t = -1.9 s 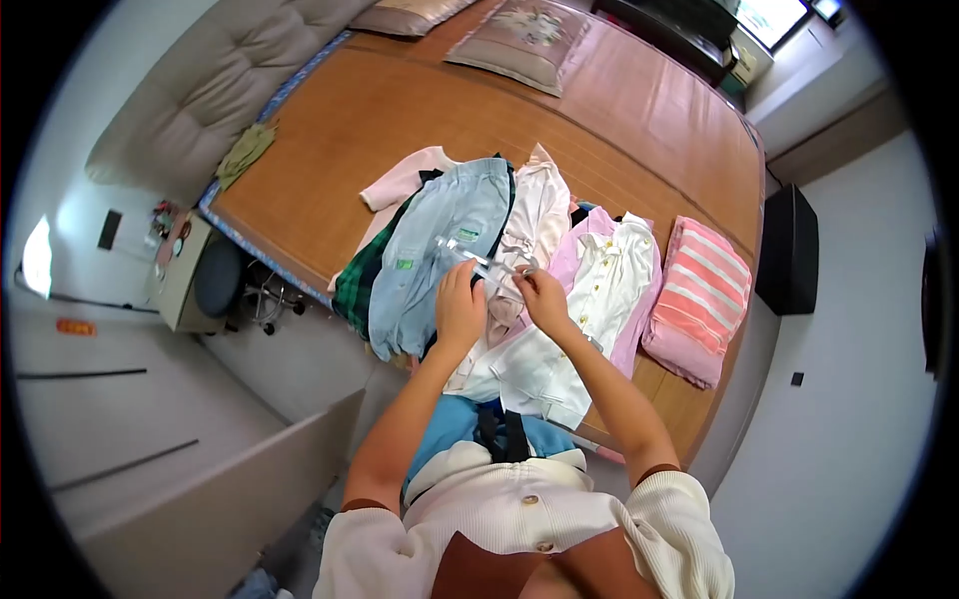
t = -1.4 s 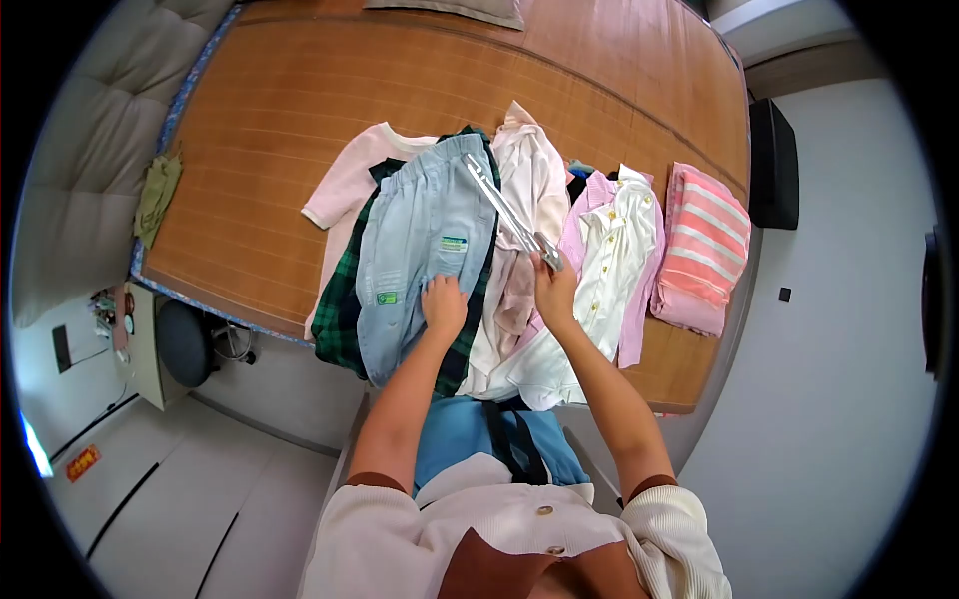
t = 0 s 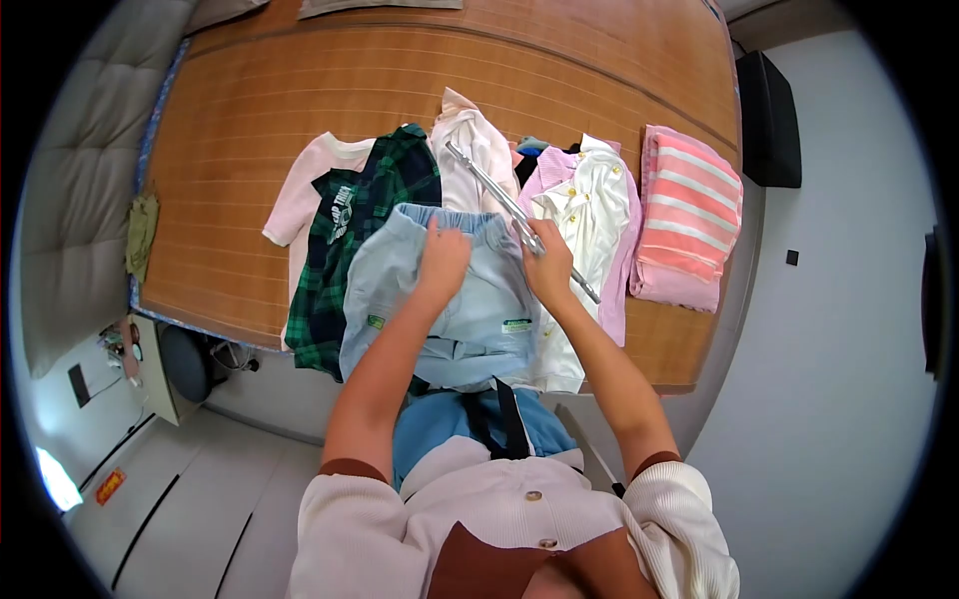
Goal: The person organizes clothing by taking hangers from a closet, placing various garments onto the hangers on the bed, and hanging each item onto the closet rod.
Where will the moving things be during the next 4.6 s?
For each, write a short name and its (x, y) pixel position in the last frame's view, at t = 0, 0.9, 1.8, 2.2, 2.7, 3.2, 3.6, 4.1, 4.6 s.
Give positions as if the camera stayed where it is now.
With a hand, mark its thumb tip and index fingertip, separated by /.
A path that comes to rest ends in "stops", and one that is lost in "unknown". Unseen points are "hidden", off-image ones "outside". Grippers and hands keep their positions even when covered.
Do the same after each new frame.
silver metal hanger: (520, 222) (542, 340) (510, 398) (494, 390) (484, 383) (444, 388) (430, 414) (401, 423) (393, 416)
light blue denim pants: (442, 299) (447, 350) (446, 376) (455, 392) (456, 392) (454, 383) (454, 382) (436, 383) (412, 392)
left hand: (459, 252)/(462, 244) (416, 318)/(406, 305) (454, 371)/(457, 345) (462, 353)/(458, 334) (462, 340)/(443, 328) (416, 336)/(406, 340) (406, 351)/(393, 360) (389, 351)/(377, 360) (398, 345)/(393, 349)
right hand: (523, 242)/(526, 223) (555, 318)/(552, 317) (485, 352)/(495, 351) (488, 356)/(500, 336) (491, 360)/(492, 347) (514, 348)/(511, 334) (549, 330)/(548, 319) (541, 328)/(537, 320) (448, 375)/(438, 364)

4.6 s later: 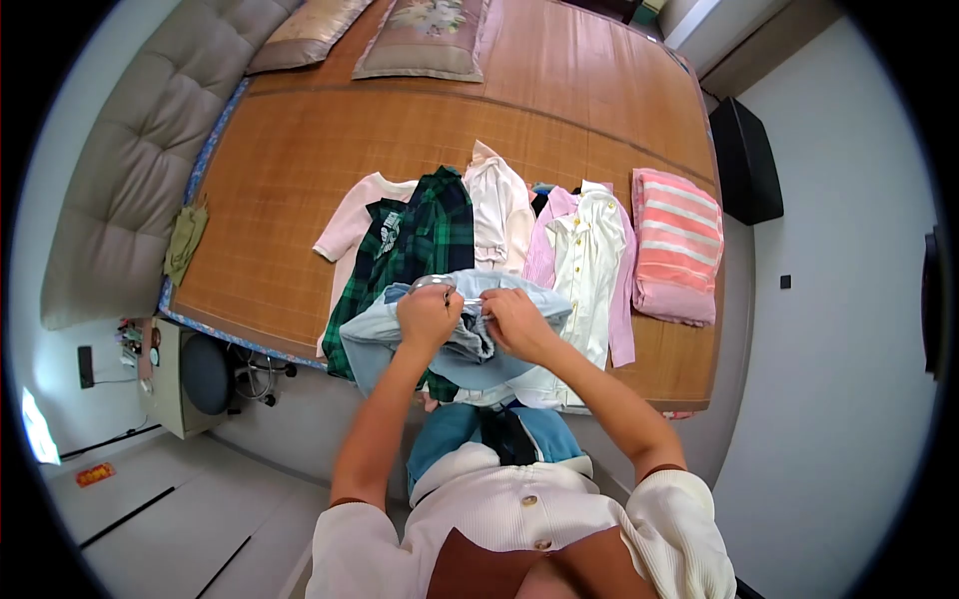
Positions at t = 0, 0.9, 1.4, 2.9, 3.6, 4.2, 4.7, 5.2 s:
silver metal hanger: (462, 299) (409, 551) outside hidden hidden hidden hidden hidden
light blue denim pants: (462, 332) (414, 479) outside outside stops
left hand: (452, 293)/(446, 302) (405, 561)/(398, 561) outside outside outside outside outside outside
right hand: (491, 325)/(484, 310) (434, 539)/(425, 537) outside unknown

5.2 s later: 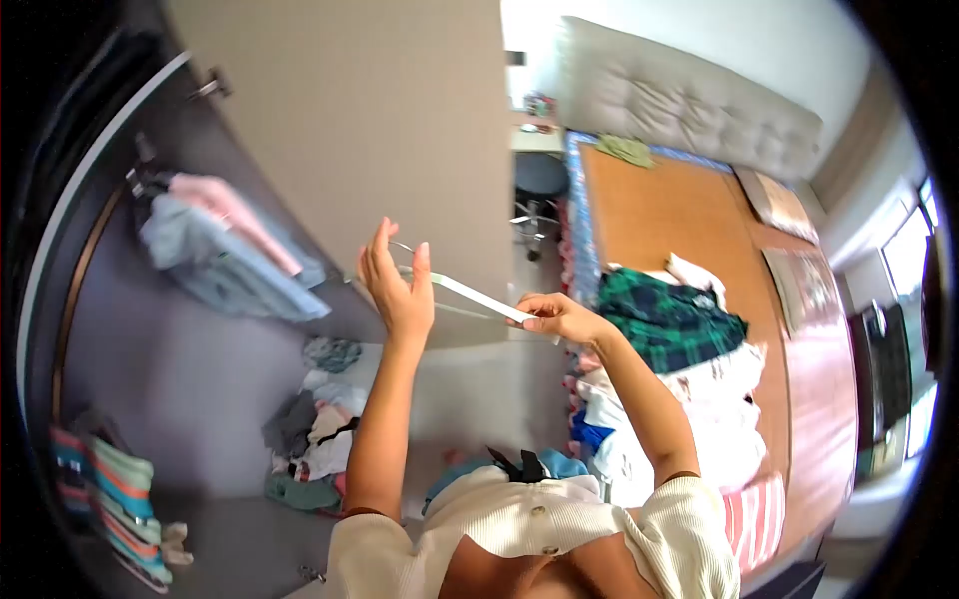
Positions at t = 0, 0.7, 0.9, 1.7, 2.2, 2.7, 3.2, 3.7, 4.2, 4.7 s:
green plaid shirt: (667, 319) (667, 319) (667, 319) (684, 320) (691, 334) (675, 378) (686, 377) (684, 367) (689, 381) (691, 383)
pale green hanger: (447, 286) (704, 322) (728, 340) (740, 350) (747, 369) (723, 427) (762, 378) (727, 396) (752, 423) (755, 415)
left hand: (422, 249)/(384, 221) (729, 338)/(734, 321) (724, 334)/(728, 322) (696, 339)/(697, 335) (682, 332)/(687, 326) (668, 414)/(664, 410) (721, 383)/(722, 383) (721, 378)/(725, 376) (724, 354)/(730, 349) (734, 355)/(734, 351)
right hand: (522, 328)/(511, 325) (704, 351)/(702, 353) (726, 361)/(724, 366) (732, 348)/(735, 360) (739, 384)/(743, 384) (710, 440)/(717, 439) (752, 394)/(756, 387) (720, 391)/(726, 398) (740, 425)/(741, 432) (762, 423)/(754, 434)

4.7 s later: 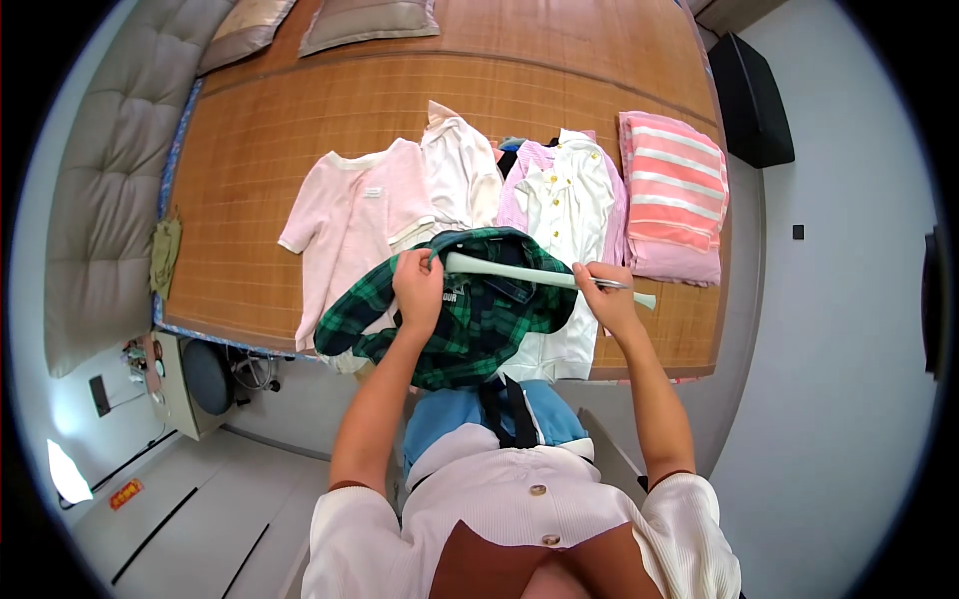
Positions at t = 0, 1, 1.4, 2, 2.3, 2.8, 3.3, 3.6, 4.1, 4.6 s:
green plaid shirt: (462, 307) (461, 322) (456, 322) (454, 316) (446, 323) (395, 356) (399, 500) (410, 565) outside outside
pale green hanger: (554, 279) (451, 275) (440, 282) (436, 280) (426, 295) (310, 423) outside outside outside outside
left hand: (436, 259)/(431, 254) (428, 268)/(421, 269) (411, 272)/(408, 273) (417, 267)/(416, 275) (430, 267)/(426, 266) (300, 383)/(287, 372) (363, 588)/(359, 586) outside outside outside
right hand: (574, 268)/(584, 285) (566, 258)/(572, 253) (541, 259)/(537, 257) (534, 249)/(535, 245) (458, 287)/(464, 280) (375, 336)/(361, 327) (380, 553)/(364, 568) outside outside outside

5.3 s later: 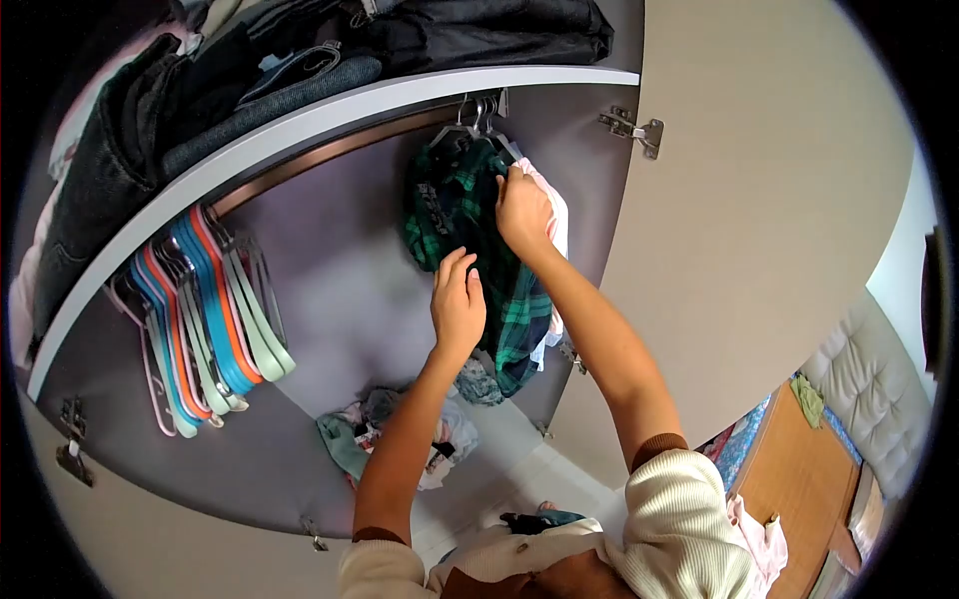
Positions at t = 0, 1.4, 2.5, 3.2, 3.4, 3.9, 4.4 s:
pale green hanger: (462, 132) (417, 170) (417, 170) hidden hidden hidden hidden
pale green hanger: (264, 314) (258, 306) (318, 315) (616, 478) (676, 520) outside outside
left hand: (472, 272)/(472, 256) (293, 398)/(276, 375) (344, 390)/(333, 367) (618, 414)/(605, 388) (699, 472)/(693, 450) outside outside
right hand: (501, 180)/(513, 181) (272, 335)/(276, 318) (362, 373)/(356, 366) (643, 520)/(634, 517) (678, 560)/(677, 560) outside outside

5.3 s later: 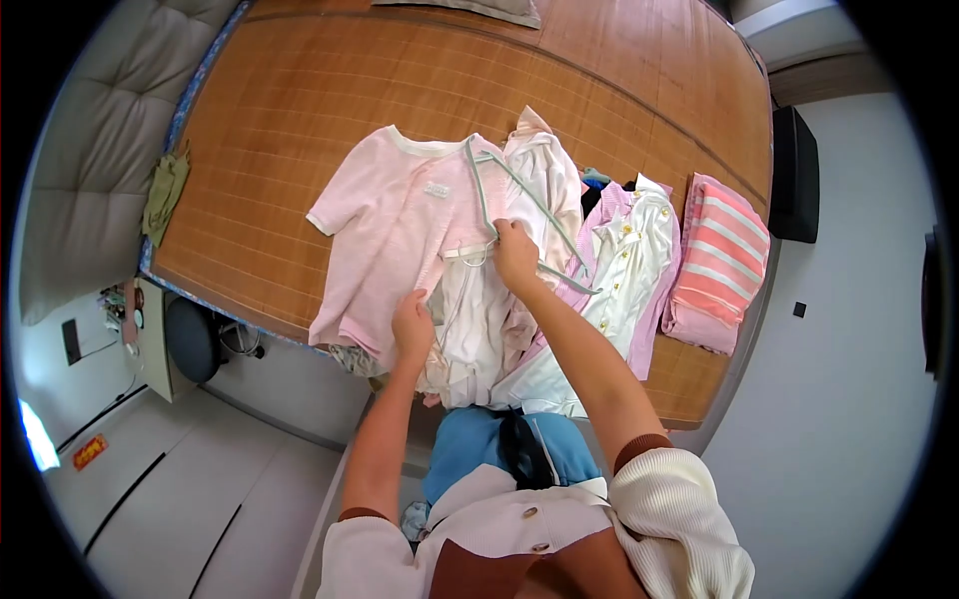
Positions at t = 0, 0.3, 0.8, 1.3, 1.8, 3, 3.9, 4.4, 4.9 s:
pale green hanger: (521, 222) (570, 248) (632, 307) (601, 242) (621, 306) (601, 373) (586, 326) (577, 329) (546, 328)
light pink T-shirt: (397, 237) (432, 259) (500, 302) (484, 298) (493, 319) (507, 350) (520, 357) (517, 357) (515, 350)
left hand: (420, 306)/(416, 282) (482, 321)/(479, 291) (562, 370)/(563, 350) (534, 308)/(536, 302) (540, 324)/(540, 321) (537, 339)/(538, 327) (568, 336)/(547, 325) (562, 333)/(541, 326) (526, 328)/(510, 327)
right hand: (497, 239)/(497, 223) (567, 268)/(566, 261) (635, 335)/(641, 317) (588, 267)/(595, 239) (611, 327)/(615, 323) (600, 368)/(600, 369) (575, 374)/(585, 349) (557, 380)/(555, 348) (607, 355)/(610, 341)

